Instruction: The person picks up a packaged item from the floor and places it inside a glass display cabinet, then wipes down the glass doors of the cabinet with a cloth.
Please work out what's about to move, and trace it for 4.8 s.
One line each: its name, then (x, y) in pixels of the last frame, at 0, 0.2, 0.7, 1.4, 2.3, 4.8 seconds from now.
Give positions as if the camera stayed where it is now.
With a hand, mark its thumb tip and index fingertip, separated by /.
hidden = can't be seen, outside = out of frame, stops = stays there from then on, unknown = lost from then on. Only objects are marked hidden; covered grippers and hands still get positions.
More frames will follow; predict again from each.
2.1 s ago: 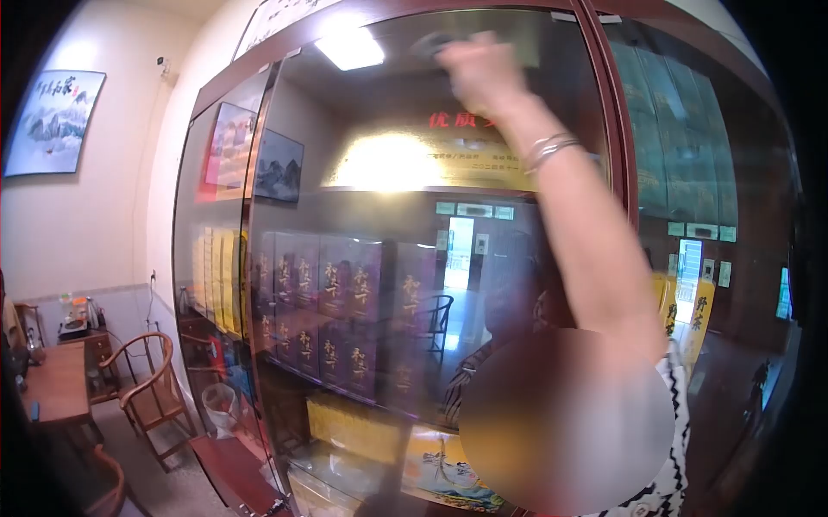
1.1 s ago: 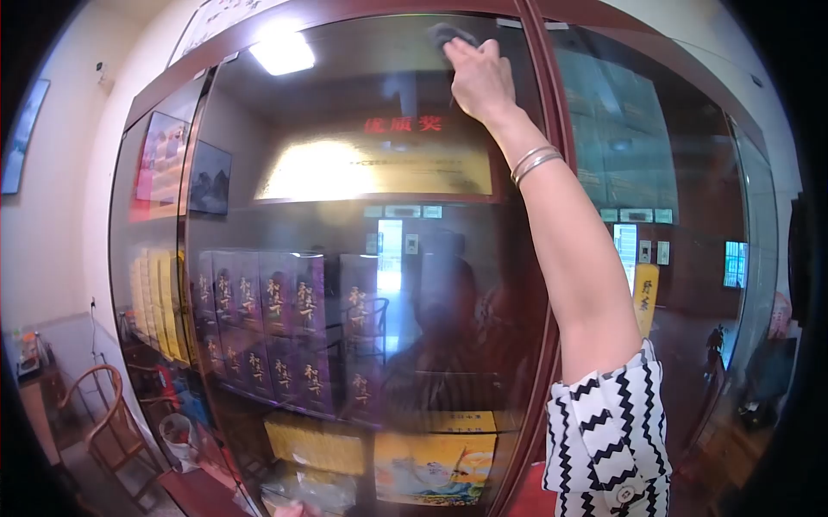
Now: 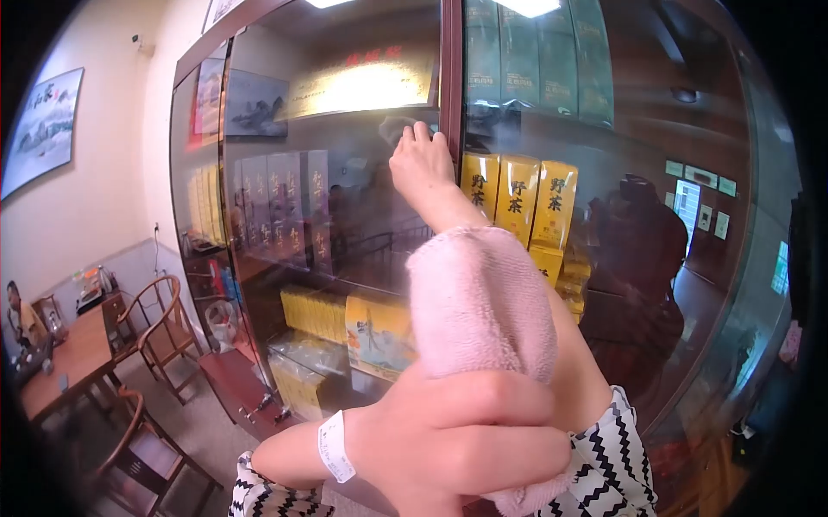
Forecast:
grey cleaning cloth: (399, 131) (400, 136) (399, 137) hidden outside hidden
pink towel: (484, 330) (517, 351) (490, 350) (284, 252) (222, 336) hidden
right hand: (402, 162)/(406, 155) (403, 170)/(407, 163) (403, 168)/(408, 163) (423, 24)/(430, 17) outside unknown

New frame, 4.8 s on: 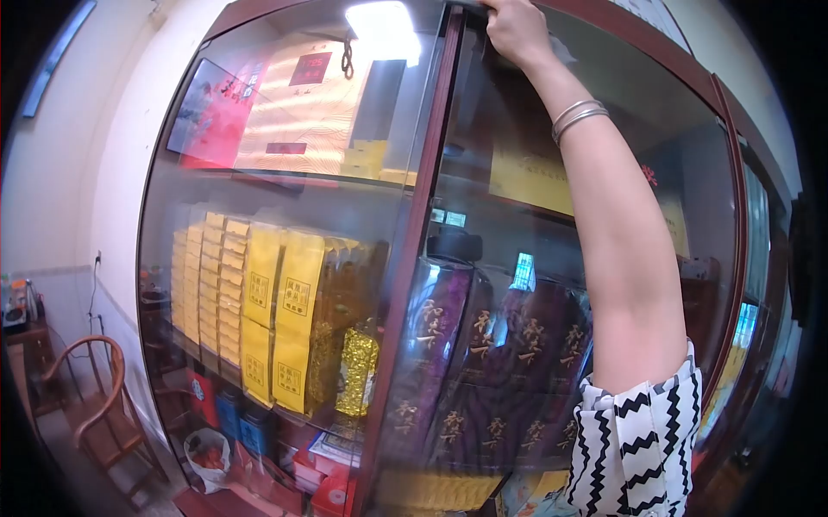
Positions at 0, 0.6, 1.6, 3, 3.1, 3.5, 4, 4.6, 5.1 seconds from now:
grey cleaning cloth: hidden (431, 26) (506, 150) (407, 93) (430, 65) (405, 71) (428, 42) (408, 20) (428, 4)
pink towel: hidden hidden (310, 443) (278, 461) (278, 461) (276, 461) (275, 464) (273, 461) (270, 459)
glass cabinet door: (272, 291) (272, 291) (247, 293) (264, 288) (271, 283) (266, 286) (269, 285) stops

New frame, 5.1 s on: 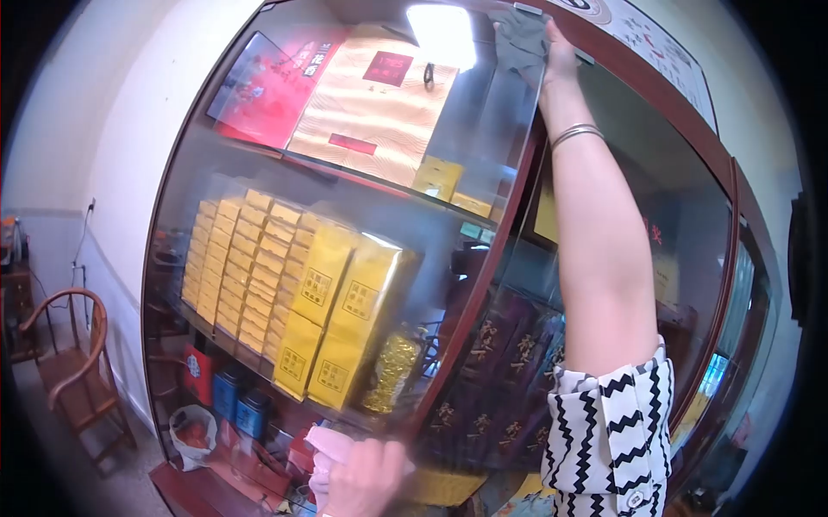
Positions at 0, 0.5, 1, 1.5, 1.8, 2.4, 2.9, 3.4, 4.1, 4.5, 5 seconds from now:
grey cleaning cloth: (523, 45) (538, 50) (535, 55) (535, 55) (530, 119) (659, 193) (712, 244) (724, 269) (659, 265) (665, 195) (634, 165)
pink towel: (329, 459) (332, 459) (334, 462) (332, 463) (335, 459) (341, 459) (353, 453) (382, 457) outside outside hidden
glass cabinet door: (310, 278) (315, 276) (311, 275) (315, 272) (303, 277) (294, 278) (281, 275) (284, 274) (305, 328) (300, 313) (300, 313)
left hand: (408, 459)/(392, 460) (408, 459)/(396, 462) (411, 459)/(398, 461) (402, 461)/(397, 452) (392, 461)/(392, 461) (392, 455)/(387, 454) (400, 448)/(393, 447) (410, 441)/(402, 439) (423, 513)/(408, 494) outside outside
right hand: (549, 21)/(515, 14) (553, 21)/(539, 6) (559, 39)/(538, 26) (553, 28)/(529, 21) (545, 64)/(505, 69) (659, 199)/(648, 196) (712, 247)/(708, 237) (721, 289)/(726, 272) (662, 286)/(662, 253) (668, 208)/(670, 180) (646, 171)/(636, 149)

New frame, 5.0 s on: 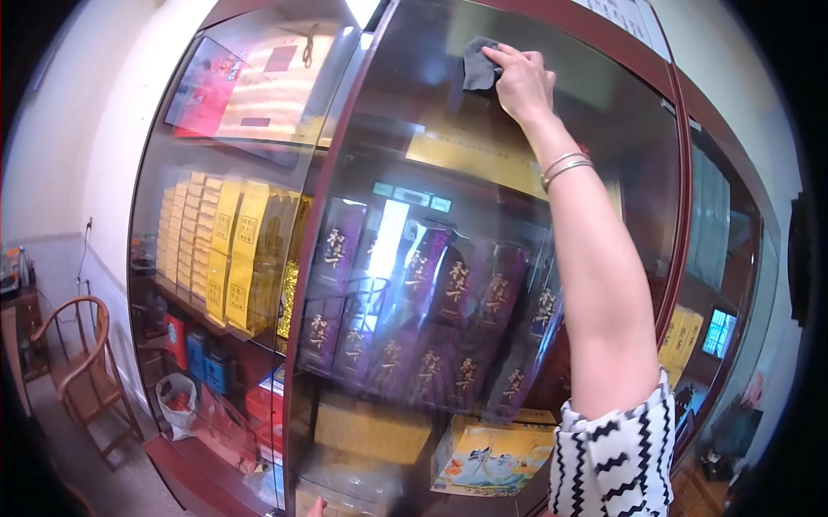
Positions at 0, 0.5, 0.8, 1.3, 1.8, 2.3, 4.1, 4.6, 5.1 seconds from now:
grey cleaning cloth: (485, 67) (456, 66) (373, 120) (395, 80) (417, 80) (404, 81) hidden hidden hidden
right hand: (501, 69)/(484, 52) (473, 69)/(457, 55) (382, 113)/(363, 104) (407, 79)/(394, 65) (432, 79)/(423, 71) (425, 84)/(408, 72) unknown

